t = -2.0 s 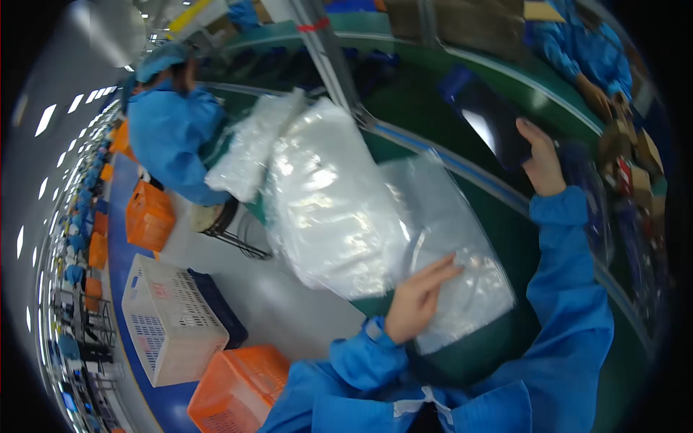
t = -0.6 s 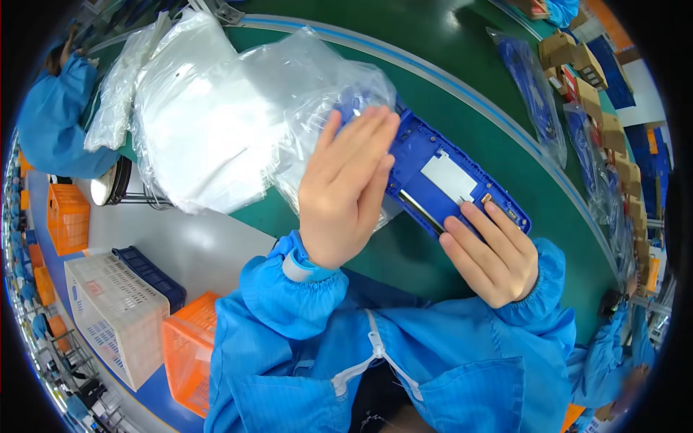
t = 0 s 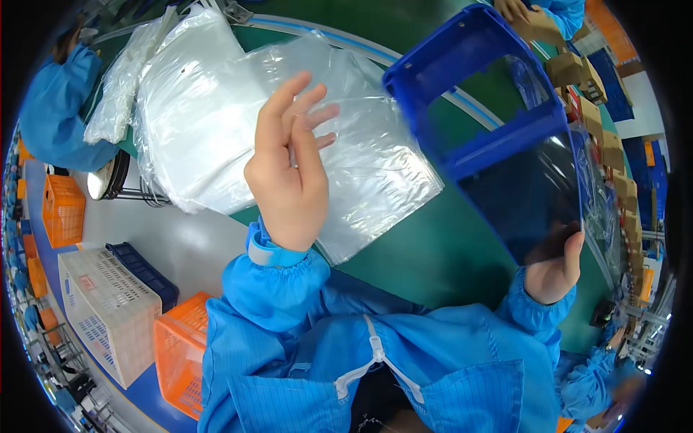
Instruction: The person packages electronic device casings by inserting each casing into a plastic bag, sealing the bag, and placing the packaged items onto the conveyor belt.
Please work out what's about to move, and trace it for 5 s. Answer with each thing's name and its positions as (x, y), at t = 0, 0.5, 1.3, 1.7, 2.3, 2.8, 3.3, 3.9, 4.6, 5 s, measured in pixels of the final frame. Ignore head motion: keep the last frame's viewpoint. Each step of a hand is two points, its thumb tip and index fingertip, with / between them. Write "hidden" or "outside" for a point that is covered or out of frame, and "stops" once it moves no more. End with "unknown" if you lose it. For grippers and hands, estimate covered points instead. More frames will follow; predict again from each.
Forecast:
blue device casing: (498, 141) (412, 192) (365, 155) (341, 138) (345, 75) (433, 25) (464, 70) stops
clear plastic bag: (336, 124) (320, 112) (294, 105) (252, 94) (349, 78) (436, 29) (469, 75) stops
clear plastic bag: hidden hidden hidden hidden (303, 147) (303, 147) (280, 103) (272, 105) (247, 93) (261, 105)
left hand: (301, 115)/(300, 77) (304, 108)/(307, 69) (377, 171)/(413, 130) (320, 123)/(330, 80) (428, 251)/(460, 230) (335, 202)/(330, 182) (309, 160)/(312, 154) (268, 128)/(269, 122) (283, 149)/(288, 132) (269, 148)/(288, 130)
right hand: (577, 243)/(567, 204) (474, 261)/(482, 244) unknown

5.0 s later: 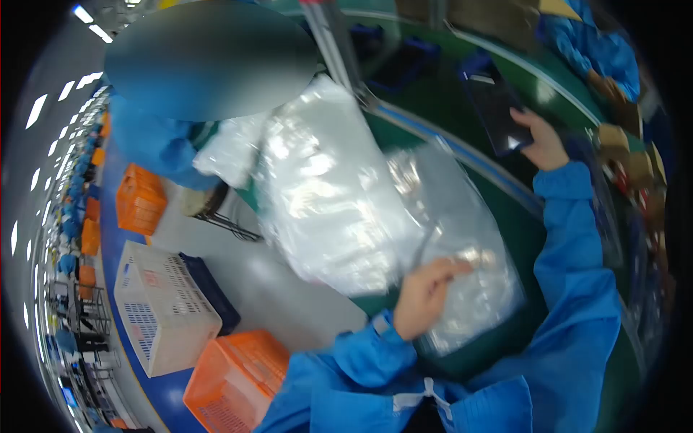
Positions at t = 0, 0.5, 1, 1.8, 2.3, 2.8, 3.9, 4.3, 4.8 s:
blue device casing: (493, 103) (517, 299) (519, 332) (500, 304) (472, 265) (439, 269) (489, 173) (540, 154) (549, 165)
clear plastic bag: (455, 244) (470, 315) (486, 301) (470, 289) (474, 268) (474, 276) (496, 203) (540, 161) (551, 168)
left hand: (442, 280)/(466, 269) (455, 301)/(472, 270) (468, 288)/(481, 265) (499, 288)/(515, 269) (523, 361)/(544, 344) (520, 364)/(533, 340) (480, 296)/(481, 291) (449, 301)/(452, 284) (444, 282)/(447, 277)
right hand: (514, 108)/(504, 100) (560, 352)/(557, 323) (560, 357)/(546, 343) (517, 341)/(514, 326) (480, 323)/(480, 289) (454, 319)/(439, 297) (510, 217)/(512, 189) (543, 188)/(535, 161) (553, 218)/(551, 195)

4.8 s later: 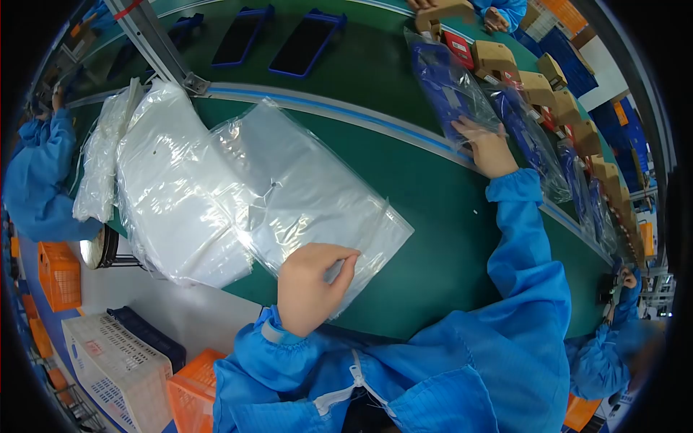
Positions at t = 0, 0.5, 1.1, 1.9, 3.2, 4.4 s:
blue device casing: (446, 89) (458, 105) (459, 97) (479, 111) stops
blue device casing: (306, 43) (306, 43) (306, 43) (306, 43) (366, 60) (350, 235)
clear plastic bag: (449, 92) (462, 108) (461, 102) (483, 115) stops
clear plastic bag: (309, 200) (322, 208) (331, 201) (309, 199) (270, 180) (280, 200)
left hand: (350, 260)/(351, 253) (346, 245)/(347, 237) (344, 238)/(345, 231) (348, 237)/(352, 235) (297, 225)/(299, 208) (308, 202)/(312, 173)
right hand: (464, 147)/(456, 123) (473, 163)/(478, 144) (471, 146)/(468, 137) (364, 249)/(370, 254) (396, 54)/(387, 51) (430, 262)/(410, 245)

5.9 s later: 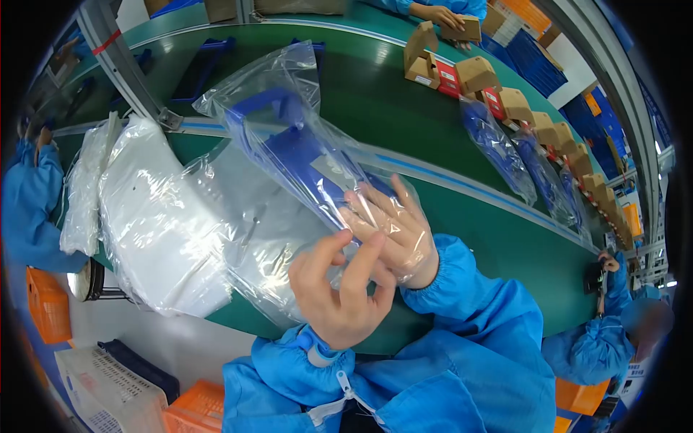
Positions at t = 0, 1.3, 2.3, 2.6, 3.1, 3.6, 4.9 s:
blue device casing: (309, 162) (411, 112) (438, 119) stops
blue device casing: (309, 65) (309, 65) (309, 65) (309, 65) (309, 65) (309, 65) (329, 310)
clear plastic bag: (314, 162) (412, 117) (402, 107) stops
clear plastic bag: (265, 238) (265, 238) (222, 221) (209, 223) (220, 210) (235, 201) (266, 242)
left hand: (363, 260)/(369, 238) (317, 277)/(312, 264) (289, 260)/(291, 254) (279, 257)/(282, 251) (231, 245)/(238, 241) (232, 248)/(233, 239) (250, 233)/(274, 225)
right hand: (358, 243)/(341, 214) (424, 152)/(435, 111) (303, 265)/(312, 271) (291, 258)/(296, 257) (322, 254)/(331, 253) (341, 98)/(366, 94) (463, 295)/(451, 273)

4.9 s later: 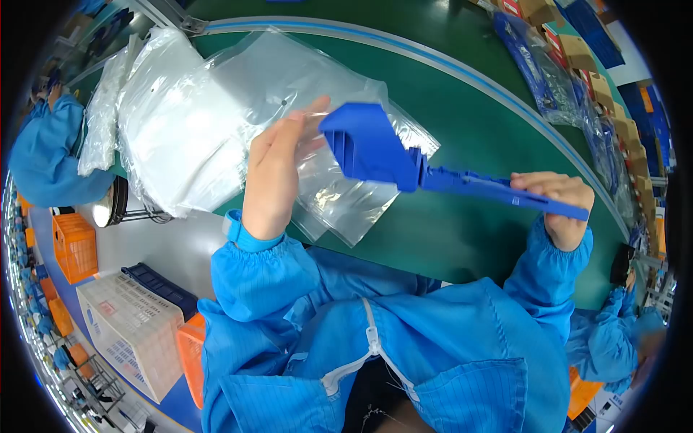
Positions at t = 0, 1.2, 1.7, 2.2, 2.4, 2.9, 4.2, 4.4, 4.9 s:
blue device casing: (444, 173) (349, 86) (384, 0) (445, 5) (450, 8) (480, 38) stops
blue device casing: outside outside outside outside outside outside outside outside (346, 90)
clear plastic bag: (314, 119) (362, 105) (384, 27) (451, 12) (456, 14) (483, 42) stops
clear plastic bag: hidden (283, 107) (283, 107) (283, 107) (283, 107) (295, 114) (295, 106) (295, 114) (286, 113)
left hand: (293, 109)/(324, 108) (464, 249)/(489, 206) (392, 168)/(424, 141) (362, 187)/(354, 167) (359, 185)/(353, 172) (327, 148)/(331, 145) (311, 142)/(302, 124) (290, 126)/(292, 119) (259, 113)/(284, 107)
right hand: (550, 230)/(541, 198) (384, 189)/(352, 146) (410, 75)/(389, 45) (483, 52)/(462, 28) (491, 73)/(479, 51) (375, 158)/(394, 162) outside outside (538, 125)/(516, 83)

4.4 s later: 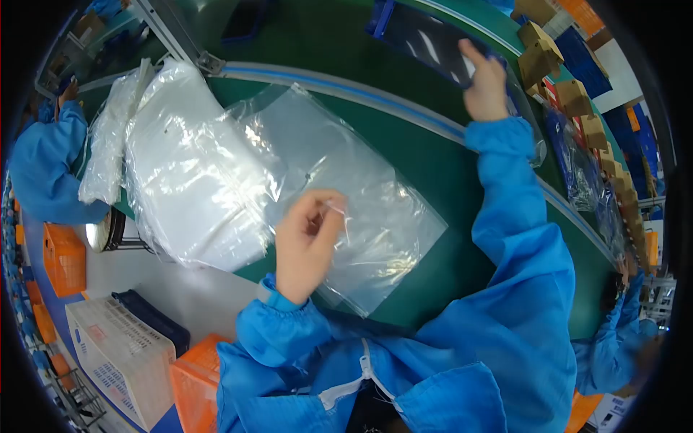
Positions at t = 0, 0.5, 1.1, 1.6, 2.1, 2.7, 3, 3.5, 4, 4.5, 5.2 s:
blue device casing: (431, 41) (459, 203) (447, 262) (414, 252) (373, 183) (356, 136) (393, 77) (415, 61) stops
clear plastic bag: (341, 195) (336, 194) (331, 186) (316, 172) (372, 186) (364, 156) (397, 98) (416, 65) (423, 68) stops
clear plastic bag: hidden hidden hidden hidden (316, 236) (316, 236) (316, 236) (316, 236) (316, 186) (298, 180) (269, 152)
left hand: (337, 209)/(338, 201) (316, 202)/(338, 193) (342, 216)/(363, 192) (356, 202)/(373, 172) (452, 326)/(464, 283) (431, 263)/(440, 255) (393, 241)/(410, 234) (370, 234)/(370, 225) (340, 215)/(342, 211) (266, 173)/(281, 171) (335, 208)/(304, 203)
right hand: (457, 48)/(461, 42) (573, 230)/(559, 186) (498, 306)/(486, 302) (453, 320)/(434, 315) (417, 275)/(404, 243) (406, 211)/(388, 187) (421, 129)/(400, 101) (454, 116)/(440, 98) (357, 226)/(355, 228) (369, 228)/(368, 229) (292, 43)/(328, 37)

